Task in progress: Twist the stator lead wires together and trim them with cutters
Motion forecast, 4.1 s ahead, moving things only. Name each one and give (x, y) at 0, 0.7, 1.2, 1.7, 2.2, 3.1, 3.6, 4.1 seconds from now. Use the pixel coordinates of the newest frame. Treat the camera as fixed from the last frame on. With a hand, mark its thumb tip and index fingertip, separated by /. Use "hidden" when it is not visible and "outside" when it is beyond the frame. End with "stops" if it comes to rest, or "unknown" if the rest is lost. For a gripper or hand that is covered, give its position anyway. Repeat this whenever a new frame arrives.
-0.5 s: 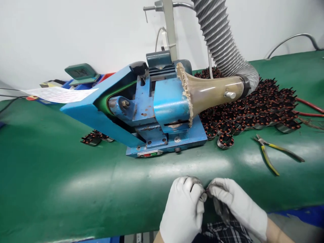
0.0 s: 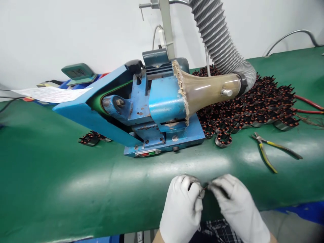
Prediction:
copper-wound ring stator: (197, 198) (192, 195) (189, 198) (190, 210) (196, 207) (192, 201) (190, 194) (202, 193)
left hand: (195, 196)/(203, 196) (196, 199)/(197, 185) (197, 201)/(194, 183) (201, 217)/(197, 194) (205, 216)/(198, 185) (186, 198)/(198, 187) (193, 209)/(193, 183) (200, 194)/(208, 189)
right hand: (215, 182)/(213, 188) (211, 186)/(202, 191) (216, 194)/(202, 196) (217, 193)/(206, 196) (212, 196)/(207, 198) (204, 185)/(208, 195) (227, 181)/(219, 185) (262, 140)/(270, 138)

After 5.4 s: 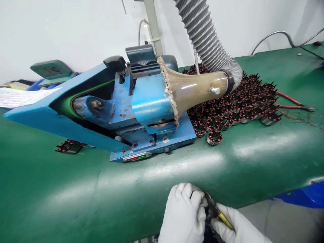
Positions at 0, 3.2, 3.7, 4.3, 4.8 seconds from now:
copper-wound ring stator: (206, 213) hidden hidden (243, 128) (243, 128)
copper-wound ring stator: hidden hidden (80, 147) (179, 196) (185, 193)
yellow-handled wire cutters: (218, 214) hidden hidden (282, 155) (282, 155)
left hand: (194, 208)/(203, 202) (193, 195)/(192, 188) (93, 151)/(79, 144) (173, 208)/(164, 179) (183, 201)/(175, 176)

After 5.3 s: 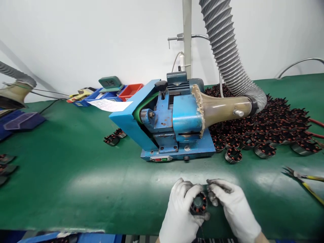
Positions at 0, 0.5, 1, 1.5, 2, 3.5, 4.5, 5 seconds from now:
copper-wound ring stator: (198, 203) (198, 201) (199, 200) (208, 197) (197, 191) (205, 200) (205, 198) (201, 198)
left hand: (201, 212)/(202, 188) (202, 207)/(196, 189) (192, 217)/(190, 183) (193, 209)/(194, 189) (200, 225)/(194, 174) (202, 204)/(211, 195) (205, 201)/(214, 201) (204, 203)/(204, 184)
right hand: (210, 184)/(210, 182) (210, 212)/(202, 214) (222, 192)/(215, 193) (223, 199)/(215, 199) (211, 189)/(204, 187) (211, 193)/(211, 206) (237, 192)/(233, 188) (218, 193)/(210, 196)

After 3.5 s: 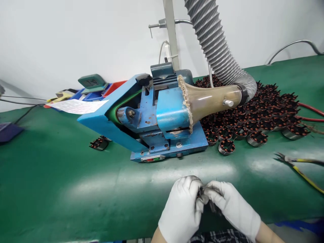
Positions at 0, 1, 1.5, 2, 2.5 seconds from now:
copper-wound ring stator: (199, 196) (200, 195) (195, 196) (198, 205) (201, 205)
left hand: (196, 201)/(205, 191) (200, 198)/(208, 197) (199, 200)/(198, 180) (207, 210)/(204, 196) unknown
right hand: (205, 190)/(206, 202) (230, 185)/(226, 182) (211, 189)/(205, 192) (220, 196)/(210, 199) (220, 198)/(213, 199)

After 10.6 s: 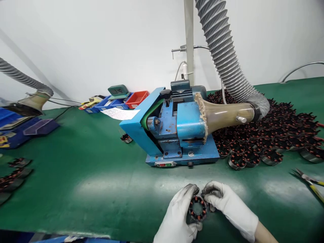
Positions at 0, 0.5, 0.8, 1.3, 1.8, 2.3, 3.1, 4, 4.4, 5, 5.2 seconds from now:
copper-wound ring stator: (198, 209) (199, 210) (198, 210) (200, 219) (199, 213) (199, 212) (206, 214) (207, 212) (206, 211) (206, 216) (200, 210)
left hand: (191, 225)/(195, 189) (205, 227)/(198, 199) (199, 219)/(199, 192) (194, 218)/(202, 200) (205, 222)/(201, 200) (205, 225)/(196, 188) (213, 232)/(206, 188) (204, 215)/(214, 215) (205, 214)/(214, 216) (205, 216)/(209, 201) (204, 222)/(199, 193)
right hand: (203, 197)/(205, 194) (242, 195)/(239, 194) (209, 220)/(199, 220) (221, 234)/(206, 227) (222, 216)/(212, 212) (211, 201)/(199, 200) (214, 218)/(201, 195) (230, 195)/(227, 199) (233, 199)/(231, 202) (222, 208)/(212, 211) (224, 208)/(209, 204)

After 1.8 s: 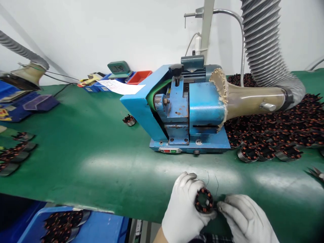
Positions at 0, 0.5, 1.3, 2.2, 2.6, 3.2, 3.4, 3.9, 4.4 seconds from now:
copper-wound ring stator: (205, 201) (208, 203) (218, 207) (224, 200) (224, 198) (226, 206) (218, 201) (239, 224) (252, 239)
left hand: (210, 210)/(207, 190) (208, 212)/(203, 177) (217, 220)/(214, 178) (210, 204)/(221, 205) (211, 204)/(221, 206) (211, 205)/(217, 191) (208, 209)/(205, 182) (213, 219)/(210, 193) (216, 226)/(215, 191)
right hand: (230, 207)/(219, 202) (219, 192)/(206, 189) (219, 207)/(205, 184) (241, 188)/(236, 191) (243, 192)/(240, 194) (230, 199)/(218, 200) (231, 199)/(215, 193) (239, 206)/(230, 212) (242, 211)/(234, 218)

